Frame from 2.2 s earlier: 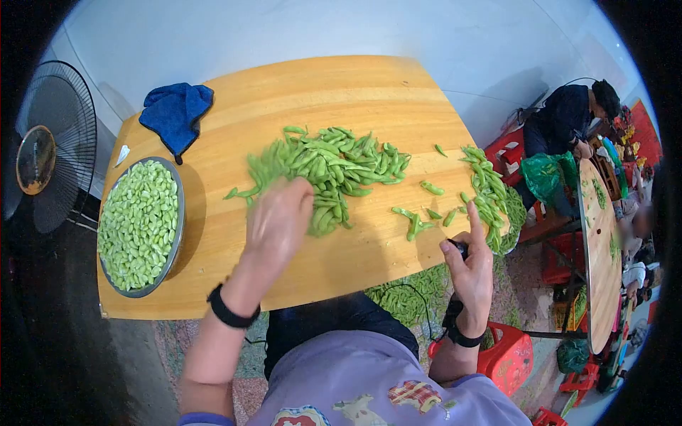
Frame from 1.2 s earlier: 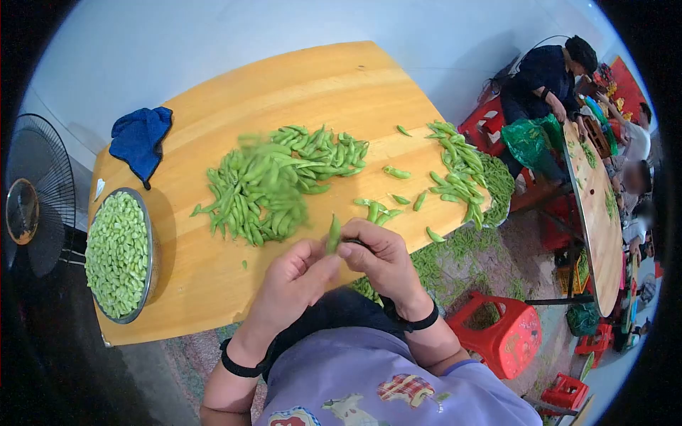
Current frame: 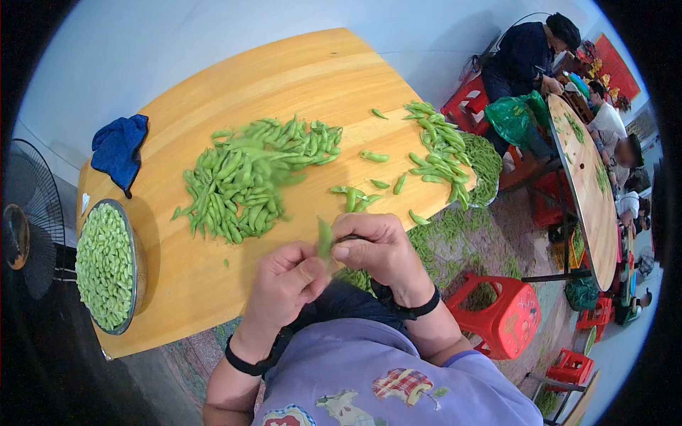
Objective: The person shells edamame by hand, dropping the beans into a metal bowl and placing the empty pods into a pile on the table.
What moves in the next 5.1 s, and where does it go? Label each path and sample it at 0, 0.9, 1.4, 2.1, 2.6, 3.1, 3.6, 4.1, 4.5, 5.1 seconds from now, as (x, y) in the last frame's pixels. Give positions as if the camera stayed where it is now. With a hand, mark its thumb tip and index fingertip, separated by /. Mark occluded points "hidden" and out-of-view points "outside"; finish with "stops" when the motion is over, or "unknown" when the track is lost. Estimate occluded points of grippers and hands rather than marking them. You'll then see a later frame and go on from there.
small black shelling blade: (350, 237) (349, 251) (352, 245) (335, 236) (354, 225) (418, 218) (419, 209) (355, 209) (321, 215) (345, 229)
green edamame pod: (325, 239) (325, 242) (325, 230) (317, 211) (331, 207) (391, 215) (388, 214) hidden hidden hidden
green edamame pod: hidden hidden hidden hidden hidden hidden hidden hidden (296, 210) (313, 236)
left hand: (320, 258)/(322, 263) (324, 259)/(337, 271) (321, 237)/(333, 252) (315, 213)/(322, 210) (336, 226)/(343, 230) (283, 213)/(292, 209) (226, 162)/(215, 162) (278, 164)/(279, 159) (289, 182)/(293, 184) (298, 204)/(301, 208)
right hand: (337, 250)/(329, 241) (339, 257)/(342, 255) (337, 246)/(340, 243) (328, 235)/(326, 223) (342, 219)/(346, 214) (403, 222)/(399, 206) (404, 212)/(404, 205) (338, 223)/(331, 212) (311, 230)/(307, 218) (326, 246)/(323, 246)

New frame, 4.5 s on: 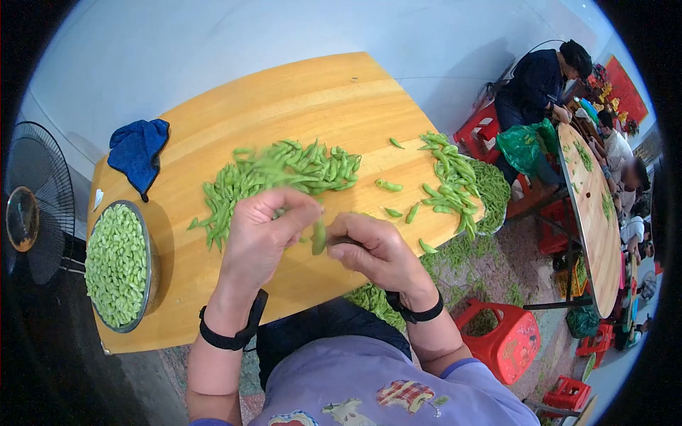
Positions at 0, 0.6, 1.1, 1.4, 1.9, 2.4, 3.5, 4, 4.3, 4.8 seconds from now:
small black shelling blade: (341, 242) (363, 257) (361, 255) (370, 248) (383, 237) (375, 231) (369, 252) (429, 234) (420, 228) (357, 227)
green edamame pod: (319, 236) (334, 261) (335, 229) (344, 236) (342, 233) (349, 254) (337, 251) (395, 241) (390, 239) hidden
left hand: (315, 210)/(319, 212) (324, 233)/(326, 236) (343, 238)/(332, 240) (343, 241)/(341, 241) (336, 235)/(334, 225) (345, 252)/(343, 238) (342, 255)/(343, 246) (271, 182)/(261, 186) (262, 190)/(252, 195) (299, 198)/(299, 194)
right hand: (331, 256)/(328, 244) (345, 271)/(342, 271) (344, 257)/(349, 245) (358, 246)/(353, 248) (366, 239)/(364, 230) (360, 238)/(357, 242) (352, 249)/(356, 244) (412, 238)/(413, 209) (407, 234)/(403, 225) (341, 236)/(340, 233)

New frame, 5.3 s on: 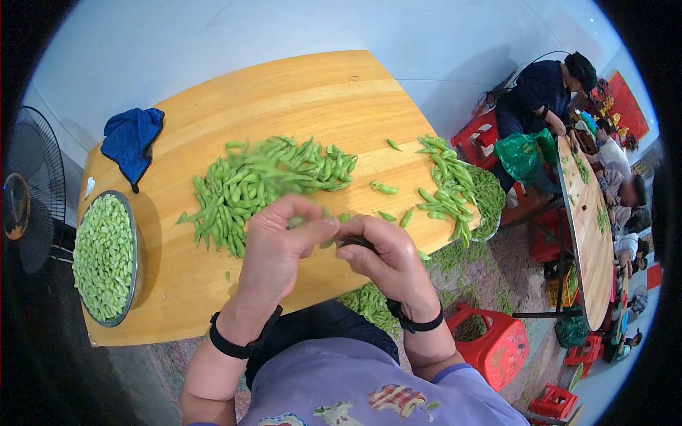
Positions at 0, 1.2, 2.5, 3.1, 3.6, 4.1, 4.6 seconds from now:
small black shelling blade: (355, 242) (364, 263) (362, 249) (355, 241) (366, 238) (349, 251) hidden
green edamame pod: (326, 227) (339, 254) (333, 247) (331, 228) (338, 228) (323, 252) (318, 247)
left hand: (332, 222)/(319, 219) (343, 247)/(336, 245) (324, 237)/(328, 235) (324, 252)/(320, 245) (314, 252)/(308, 241) (318, 260)/(318, 253) (329, 263)/(328, 257)
right hand: (339, 254)/(338, 239) (349, 274)/(347, 255) (340, 253)/(342, 253) (334, 239)/(340, 235) (347, 240)/(349, 220) (331, 259)/(331, 254) (342, 244)/(341, 249)

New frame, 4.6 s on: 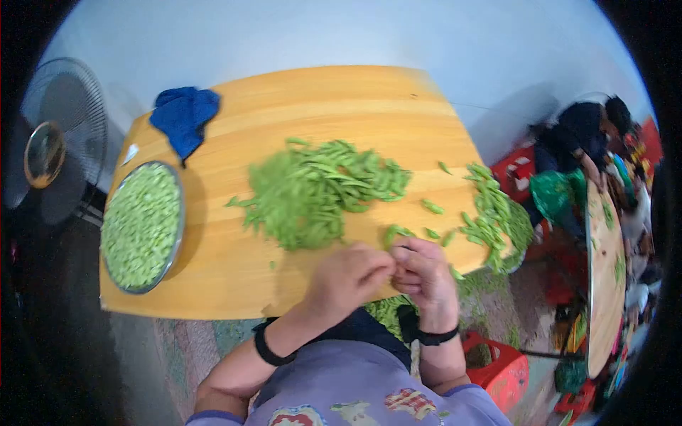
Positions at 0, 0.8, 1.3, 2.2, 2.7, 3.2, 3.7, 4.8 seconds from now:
small black shelling blade: hidden hidden (409, 254) (405, 268) (416, 256) (468, 268) (483, 292) (382, 260)
green edamame pod: (378, 251) (371, 242) (376, 254) (374, 257) (391, 247) (446, 267) hidden hidden
left hand: (386, 267)/(388, 261) (376, 248)/(371, 240) (379, 260)/(378, 249) (372, 260)/(376, 252) (237, 228)/(244, 219) (117, 184)/(125, 170) (104, 187)/(105, 180) (356, 247)/(356, 237)
right hand: (399, 251)/(397, 256) (404, 247)/(401, 244) (397, 261)/(392, 251) (388, 268)/(394, 263) (401, 257)/(402, 252) (461, 268)/(458, 262) (474, 300)/(474, 284) (372, 269)/(365, 259)

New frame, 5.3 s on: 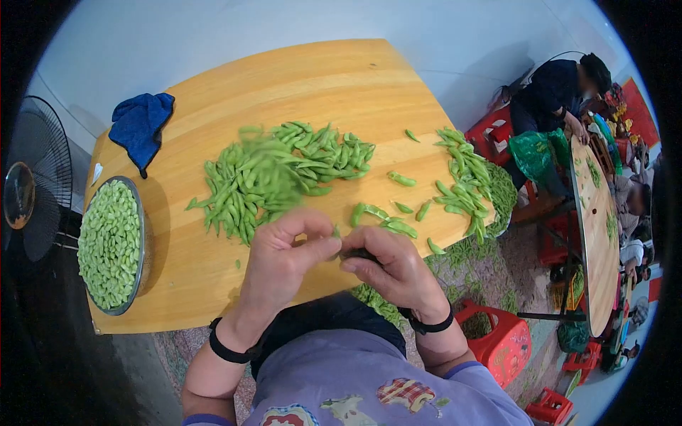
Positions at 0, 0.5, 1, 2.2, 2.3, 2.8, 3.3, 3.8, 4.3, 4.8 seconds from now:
small black shelling blade: (359, 255) (366, 255) (380, 269) (382, 275) (410, 268) (431, 268) (351, 251) (360, 263) (356, 271) (364, 272)
green edamame pod: (337, 234) (344, 237) (354, 249) (355, 261) (389, 256) (396, 242) hidden hidden hidden hidden
green edamame pod: hidden hidden hidden hidden hidden hidden (279, 240) (324, 258) (325, 255) (334, 261)
left hand: (334, 243)/(331, 240) (343, 247)/(339, 237) (359, 261)/(356, 253) (354, 275)/(365, 263) (339, 283)/(349, 276) (225, 201)/(214, 198) (271, 232)/(280, 228) (322, 257)/(329, 250) (323, 257)/(329, 252) (319, 248)/(325, 247)
right hand: (345, 268)/(346, 250) (350, 262)/(351, 249) (364, 275)/(365, 264) (369, 276)/(370, 269) (395, 273)/(396, 265) (417, 278)/(419, 239) (335, 262)/(327, 251) (349, 277)/(336, 265) (338, 285)/(340, 266) (348, 278)/(349, 267)

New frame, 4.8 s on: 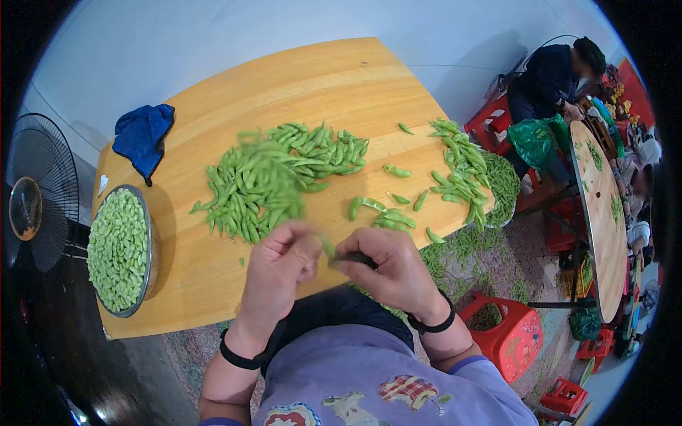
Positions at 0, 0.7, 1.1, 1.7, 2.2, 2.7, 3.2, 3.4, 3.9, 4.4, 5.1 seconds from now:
green edamame pod: (328, 249) (329, 248) (333, 255) (340, 263) (331, 284) (332, 283) (329, 264) (335, 256) (344, 239) (344, 241) (335, 271)
left hand: (313, 238)/(319, 237) (324, 249)/(327, 249) (341, 266)/(333, 255) (329, 245)/(327, 243) (329, 257)/(325, 262) (314, 249)/(319, 255) (331, 266)/(329, 259) (321, 252)/(327, 247) (334, 264)/(334, 267) (329, 255)/(343, 267) (341, 272)/(342, 282)
right hand: (342, 266)/(343, 255) (342, 267)/(339, 260) (359, 262)/(363, 261) (346, 268)/(347, 265) (339, 282)/(337, 285) (340, 274)/(334, 275) (345, 265)/(342, 269) (346, 259)/(345, 264) (344, 260)/(346, 260) (352, 250)/(347, 249) (345, 291)/(338, 285)

